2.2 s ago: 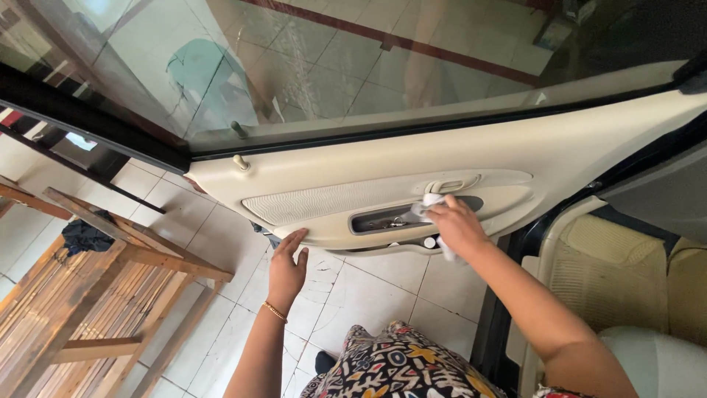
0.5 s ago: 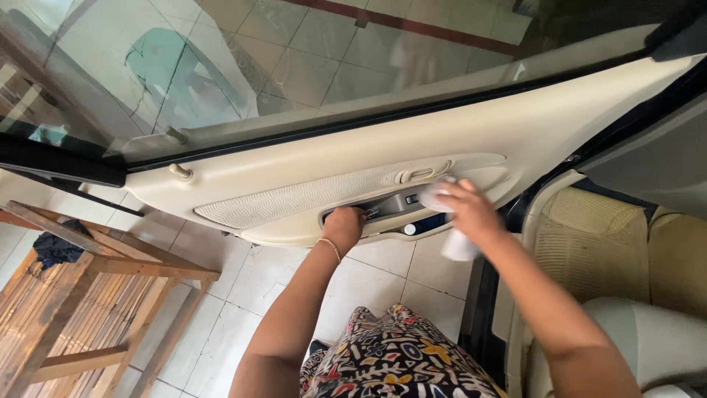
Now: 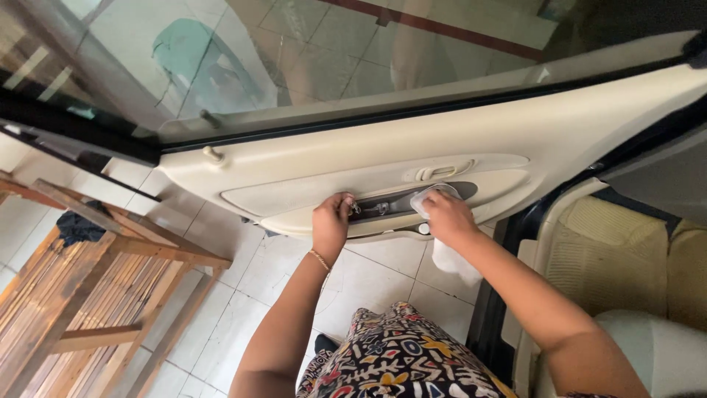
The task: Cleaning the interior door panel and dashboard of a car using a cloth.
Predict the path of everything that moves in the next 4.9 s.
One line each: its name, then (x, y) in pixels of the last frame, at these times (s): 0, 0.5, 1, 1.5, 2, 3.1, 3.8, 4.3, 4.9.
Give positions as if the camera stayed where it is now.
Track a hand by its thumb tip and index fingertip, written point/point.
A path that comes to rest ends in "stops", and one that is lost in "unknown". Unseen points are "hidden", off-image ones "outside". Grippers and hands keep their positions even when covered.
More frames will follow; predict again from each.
white cloth: (440, 227) (462, 223) (411, 206) (428, 207) (453, 208) (398, 245) (381, 236) (427, 223) (395, 232)
bunch of metal keys: (370, 208) (380, 207) (383, 206) (381, 209) hidden (292, 228) (296, 225) (284, 232) (297, 231)
left hand: (349, 197)/(351, 197) (361, 207)/(363, 206) (373, 215)/(375, 211) (376, 214)/(366, 219) (376, 211)/(366, 218) (286, 230)/(282, 226) (287, 228)/(284, 223) (276, 237)/(271, 234) (288, 235)/(284, 230)
right hand: (434, 218)/(424, 207) (464, 207)/(449, 200) (430, 226)/(405, 207) (450, 216)/(423, 197) (474, 222)/(448, 204) (380, 209)/(381, 210) (359, 220)/(360, 214) (406, 208)/(403, 206) (370, 217)/(367, 214)

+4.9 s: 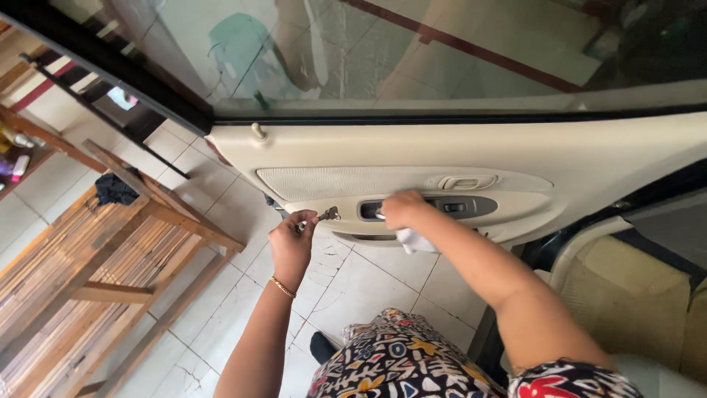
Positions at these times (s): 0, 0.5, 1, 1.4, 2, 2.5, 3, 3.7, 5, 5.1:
white cloth: (414, 240) (493, 198) (442, 220) (496, 221) (507, 217) (451, 216) (487, 226) (466, 215) (584, 208) (569, 202)
bunch of metal keys: (325, 216) (333, 213) (347, 209) (356, 208) (402, 207) (393, 211) (398, 212) hidden (409, 214) (410, 213)
left hand: (314, 219)/(311, 214) (321, 216)/(318, 213) (336, 209)/(332, 207) (347, 207)/(343, 203) (395, 205)/(396, 204) (381, 209)/(387, 207) (389, 212)/(385, 212) (410, 212)/(422, 205) (410, 213)/(415, 207) (411, 215)/(417, 209)
right hand: (393, 220)/(390, 218) (450, 209)/(450, 210) (429, 227)/(416, 219) (498, 227)/(481, 213) (521, 236)/(498, 220) (472, 238)/(445, 214) (487, 227)/(474, 207) (474, 233)/(456, 208) (611, 217)/(652, 183) (614, 209)/(661, 177)

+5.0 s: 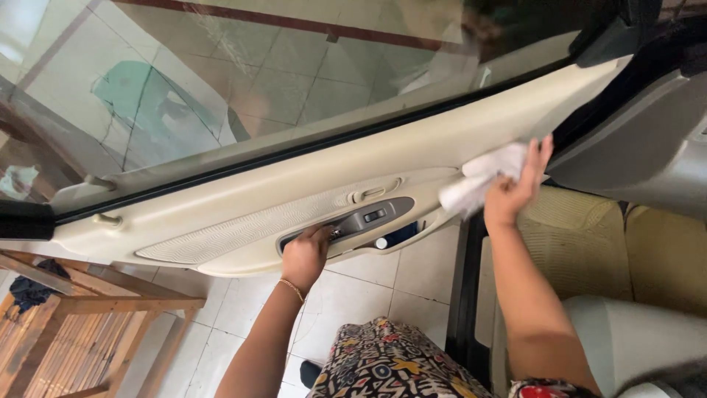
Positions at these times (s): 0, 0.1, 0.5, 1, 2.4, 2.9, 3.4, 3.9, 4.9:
white cloth: (481, 179) (465, 178) (469, 213) (491, 178) (495, 184) (476, 210) (456, 232) stops
bunch of metal keys: (334, 233) (334, 232) (323, 235) (310, 237) (318, 239) (316, 246) stops
left hand: (327, 238)/(331, 229) (328, 239)/(332, 230) (331, 245)/(337, 237) (337, 244)/(343, 237) (341, 247)/(348, 239) (362, 275)/(370, 263) (384, 259)/(374, 248) (392, 246)/(383, 244) (392, 250)/(384, 244)
right hand: (506, 179)/(525, 140) (505, 172)/(527, 134) (498, 199)/(503, 181) (489, 192)/(517, 157) (485, 195)/(514, 166) (483, 221)/(493, 192) (465, 238)/(457, 222) (457, 244)/(449, 217) (461, 244)/(451, 220)

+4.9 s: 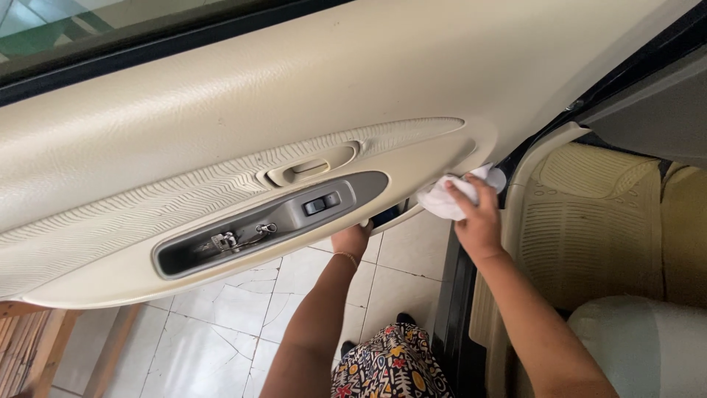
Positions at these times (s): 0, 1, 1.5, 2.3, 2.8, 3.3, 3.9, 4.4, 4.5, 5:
white cloth: (453, 193) (381, 218) (423, 214) (408, 218) (401, 226) (396, 219) (391, 212) (431, 202) (433, 202) (388, 214)
small white-capped bottle: (365, 222) (199, 310) (186, 321) (157, 321) (163, 321) (164, 328) (118, 345) (85, 358) (85, 357) (94, 350)
dark blue cloth: (386, 217) (212, 297) (194, 312) (151, 316) (160, 309) (159, 313) (94, 329) (53, 342) (50, 345) (66, 345)
left hand: (372, 222)/(361, 214) (238, 277)/(232, 279) (234, 281)/(228, 281) (226, 281)/(221, 282) (224, 283)/(218, 285) (225, 289)/(218, 292) (202, 300)/(194, 302) (186, 306)/(178, 308) (187, 303)/(180, 306) (192, 296)/(186, 298)
right hand: (460, 217)/(448, 184) (394, 232)/(383, 202) (420, 203)/(424, 187) (362, 184)/(360, 175) (390, 184)/(393, 179) (355, 204)/(358, 191) (347, 191)/(351, 181) (384, 190)/(389, 188) (390, 186)/(393, 184) (352, 201)/(354, 192)

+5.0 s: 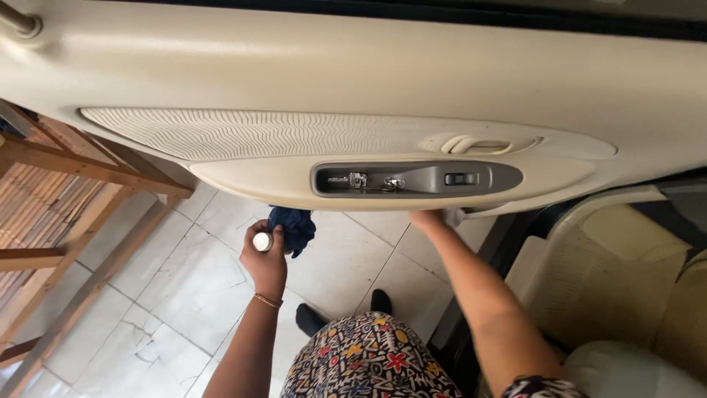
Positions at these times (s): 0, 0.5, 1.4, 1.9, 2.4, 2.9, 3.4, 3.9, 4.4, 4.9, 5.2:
white cloth: (453, 218) (474, 221) (473, 216) (452, 216) (432, 216) (434, 217) (437, 217) (446, 217) (455, 217) (464, 217) (470, 210)
right hand: (425, 194)/(428, 187) (440, 192)/(441, 186) (424, 183)/(434, 170) (426, 196)/(431, 184) (443, 208)/(444, 200) (428, 194)/(430, 179) (442, 185)/(443, 177) (410, 202)/(414, 188) (417, 180)/(423, 169) (475, 211)/(478, 204) (438, 196)/(442, 188)

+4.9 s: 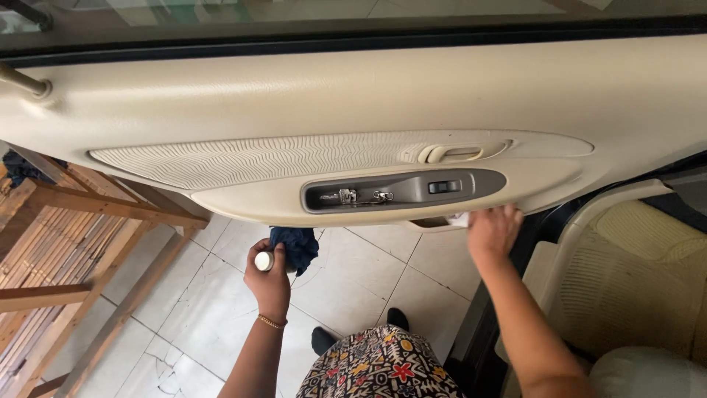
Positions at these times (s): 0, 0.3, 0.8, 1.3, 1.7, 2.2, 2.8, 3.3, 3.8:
white cloth: (460, 220) (467, 213) (487, 229) (512, 173) (406, 186) (480, 179) (555, 193) (438, 190) (444, 182)
small white-capped bottle: (264, 261) (265, 259) (257, 264) (236, 273) (245, 268) (253, 270) (243, 278) (270, 261) (242, 262)
dark blue cloth: (295, 247) (297, 244) (291, 246) (272, 252) (283, 250) (291, 248) (281, 253) (308, 244) (281, 243)
left hand: (280, 244)/(274, 243) (282, 242)/(275, 242) (275, 248)/(268, 246) (254, 255)/(246, 253) (264, 252)/(256, 250) (273, 252)/(266, 250) (263, 259)/(256, 257) (288, 246)/(282, 244) (262, 248)/(256, 247)
right hand: (470, 213)/(472, 206) (433, 202)/(436, 194) (504, 220)/(512, 216) (457, 190)/(456, 180) (425, 192)/(426, 181) (487, 209)/(469, 176) (571, 204)/(568, 169) (428, 228)/(422, 196) (437, 192)/(464, 178)

